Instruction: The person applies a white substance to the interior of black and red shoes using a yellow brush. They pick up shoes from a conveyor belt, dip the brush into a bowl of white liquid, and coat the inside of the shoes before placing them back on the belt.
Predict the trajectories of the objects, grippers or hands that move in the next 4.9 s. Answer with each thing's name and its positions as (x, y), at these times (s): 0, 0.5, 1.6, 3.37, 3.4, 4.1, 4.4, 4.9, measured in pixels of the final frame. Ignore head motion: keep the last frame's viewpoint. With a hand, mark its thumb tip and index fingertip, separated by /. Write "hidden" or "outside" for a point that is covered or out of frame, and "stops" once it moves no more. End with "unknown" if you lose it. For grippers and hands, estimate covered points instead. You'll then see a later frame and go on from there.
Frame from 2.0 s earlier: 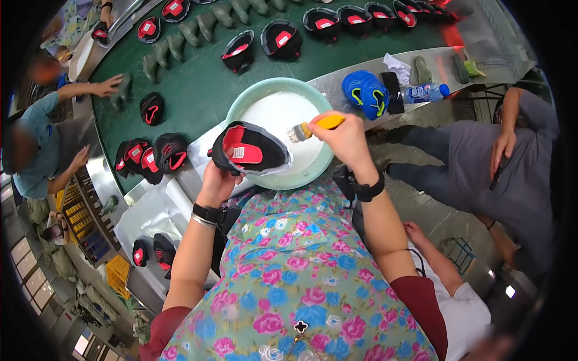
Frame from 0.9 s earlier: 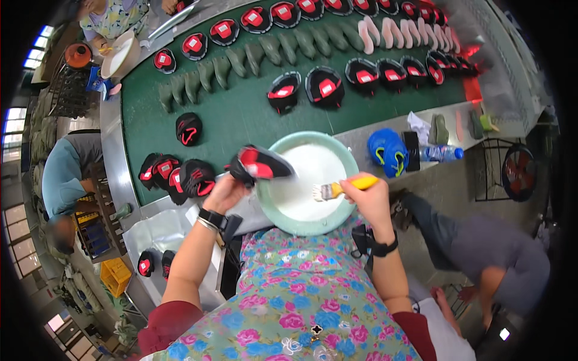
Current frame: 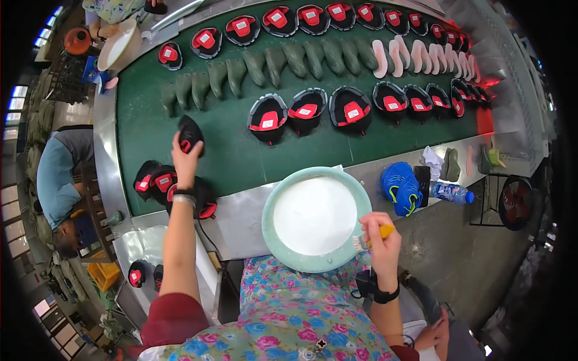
yellow brush: (374, 236) (295, 291) (329, 263) (367, 272) (368, 271) (359, 255) (315, 271) (307, 295)
black and red shoe upper: (190, 136) (270, 249) (292, 263) (232, 176) (229, 161) (232, 127) stops
black and red shoe upper: (202, 199) (202, 199) (202, 199) (202, 199) (202, 199) (229, 184) (216, 204) (262, 273)
left hand: (201, 144)/(179, 132) (251, 276)/(236, 231) (279, 259)/(286, 241) (224, 183)/(231, 175) (215, 170)/(220, 161) (217, 210)/(225, 193) (224, 239)/(225, 223) (208, 197)/(187, 184)
right hand: (369, 224)/(364, 223) (277, 300)/(274, 280) (326, 268)/(328, 257) (366, 269)/(368, 270) (370, 267)/(371, 269) (358, 234)/(355, 240) (292, 266)/(294, 253) (286, 293)/(289, 280)

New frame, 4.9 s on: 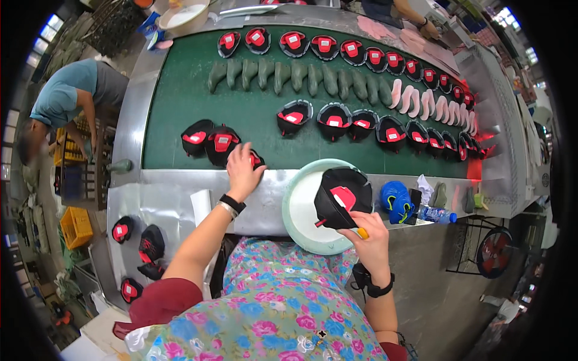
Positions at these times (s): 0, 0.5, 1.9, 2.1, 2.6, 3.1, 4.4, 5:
yellow brush: (361, 233) (359, 238) (341, 220) (344, 218) (342, 244) (355, 226) (360, 235) (320, 227)
black and red shoe upper: (343, 198) (342, 202) (314, 230) (328, 234) (335, 221) (307, 234) hidden hidden
black and red shoe upper: (251, 162) (201, 154) (225, 160) (225, 160) (225, 160) (225, 160) (214, 161) (234, 150)
left hand: (261, 164)/(249, 146) (193, 151)/(176, 150) (280, 222)/(286, 209) (293, 224)/(299, 208) (287, 210)/(291, 188) (269, 203)/(276, 208) (209, 156)/(212, 140) (227, 162)/(217, 144)
right hand: (342, 234)/(349, 219) (338, 238)/(346, 223) (339, 225)/(342, 216) (341, 223)/(344, 215) (343, 239)/(343, 243) (350, 228)/(353, 222) (364, 224)/(364, 228) (312, 224)/(310, 210)

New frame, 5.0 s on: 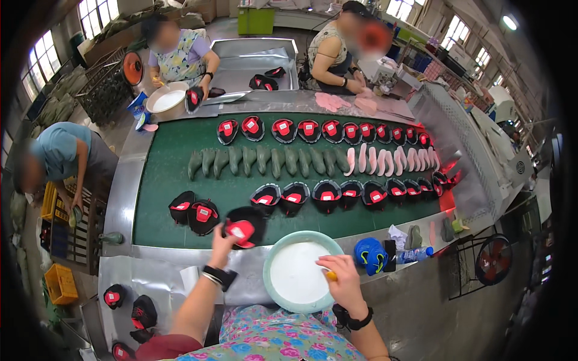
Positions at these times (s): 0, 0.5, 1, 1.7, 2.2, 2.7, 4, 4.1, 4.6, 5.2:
yellow brush: (331, 275) (316, 306) (336, 289) (325, 280) (335, 289) (344, 284) (346, 271) (342, 272) (313, 262) (296, 302)
black and red shoe upper: (244, 227) (295, 280) (273, 337) (279, 289) (296, 285) (293, 280) (258, 209) (256, 204) stops
black and red shoe upper: (203, 217) (203, 217) (203, 217) (203, 217) (203, 217) (203, 217) (203, 217) (203, 217) (234, 221) (272, 289)
black and red shoe upper: (182, 207) (182, 207) (182, 207) (182, 207) (182, 207) (182, 207) (193, 209) (193, 212) (152, 228) (152, 228)
left hand: (237, 237)/(226, 222) (280, 292)/(284, 259) (263, 343)/(272, 335) (264, 292)/(267, 283) (281, 287)/(282, 268) (276, 275)/(281, 268) (209, 218)/(198, 208) (211, 221)/(198, 217) (222, 238)/(219, 231) (262, 304)/(271, 271)
right hand: (324, 275)/(321, 264) (299, 310)/(302, 293) (332, 285)/(337, 286) (322, 284)/(324, 278) (331, 287)/(335, 290) (342, 285)/(345, 283) (349, 264)/(350, 269) (345, 258)/(343, 264) (302, 259)/(301, 258) (278, 313)/(280, 303)

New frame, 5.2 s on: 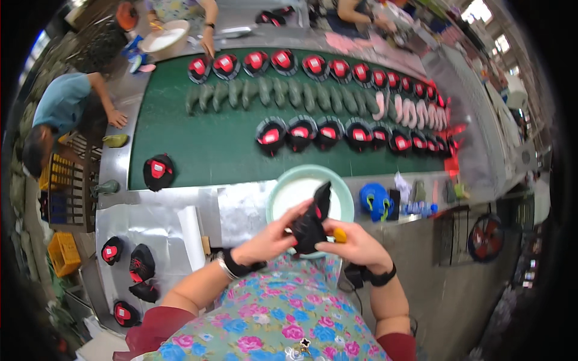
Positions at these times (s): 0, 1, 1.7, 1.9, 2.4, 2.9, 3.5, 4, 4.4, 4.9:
yellow brush: (339, 235) (339, 218) (340, 232) (349, 217) (333, 204) (338, 224) (344, 217) (278, 221) (281, 233) (339, 232)
black and red shoe upper: (311, 221) (289, 228) (295, 199) (287, 202) (288, 224) (240, 139) (253, 141) stops
black and red shoe upper: (159, 171) (159, 171) (159, 171) (159, 171) (159, 171) (159, 171) (163, 178) (268, 185) (263, 203) (244, 272)
left hand: (297, 239)/(309, 200) (279, 226)/(279, 209) (284, 206)/(282, 183) (271, 199)/(276, 189) (280, 208)/(290, 220) (236, 152)/(224, 142) (177, 172)/(164, 170) (244, 213)/(255, 208) (253, 229)/(243, 182) (237, 284)/(251, 266)
right hand: (320, 248)/(320, 236) (336, 222)/(338, 214) (340, 227)/(343, 228) (346, 215)/(349, 215) (325, 209)/(328, 204) (338, 221)/(339, 222) (337, 210)/(341, 205) (274, 222)/(272, 203) (262, 243)/(267, 223) (331, 223)/(335, 219)

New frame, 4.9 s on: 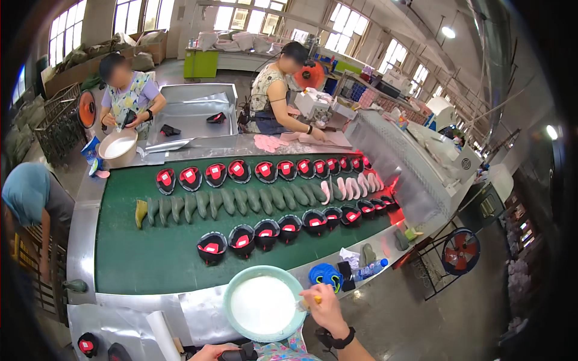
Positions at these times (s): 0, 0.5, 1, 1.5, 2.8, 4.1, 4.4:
yellow brush: (311, 301) (293, 307) (298, 295) (296, 296) (298, 309) (305, 297) (317, 278)
black and red shoe upper: (238, 354) (252, 347) (244, 340) (242, 338) (277, 296) (204, 241) (218, 248)
left hand: outside/(244, 347) (232, 354)/(237, 331) (227, 349)/(228, 326) (219, 341)/(221, 325) (243, 305)/(240, 292) (208, 260)/(201, 253) (222, 279)/(217, 274)
right hand: (301, 296)/(304, 292) (289, 307)/(291, 303) (292, 300)/(294, 295) (293, 297)/(297, 296) (294, 306)/(297, 309) (307, 294)/(309, 294) (320, 266)/(320, 271)

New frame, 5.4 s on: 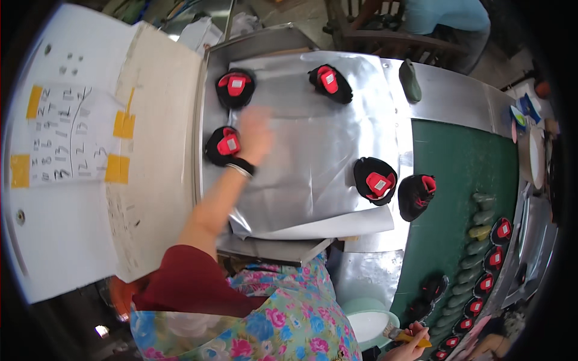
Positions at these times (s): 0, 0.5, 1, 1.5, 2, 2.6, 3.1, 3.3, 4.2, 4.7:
yellow brush: hidden hidden (399, 347) outside outside outside (351, 350) (354, 334) outside outside
black and red shoe upper: (416, 196) (416, 196) (416, 196) (416, 196) (416, 255) (381, 325) (313, 308) (336, 301) (370, 318) (349, 315)
black and red shoe upper: (331, 82) (331, 82) (334, 87) (424, 162) (418, 164) stops
black and red shoe upper: (235, 88) (236, 94) (327, 75) (442, 166) stops
left hand: (271, 134)/(272, 116) (228, 85)/(222, 81) (321, 75)/(321, 70) (432, 183)/(436, 172) (433, 253)/(431, 251) (358, 335)/(398, 336) (316, 328)/(340, 327) (340, 322)/(360, 313) (368, 337)/(388, 332) (373, 333)/(367, 335)

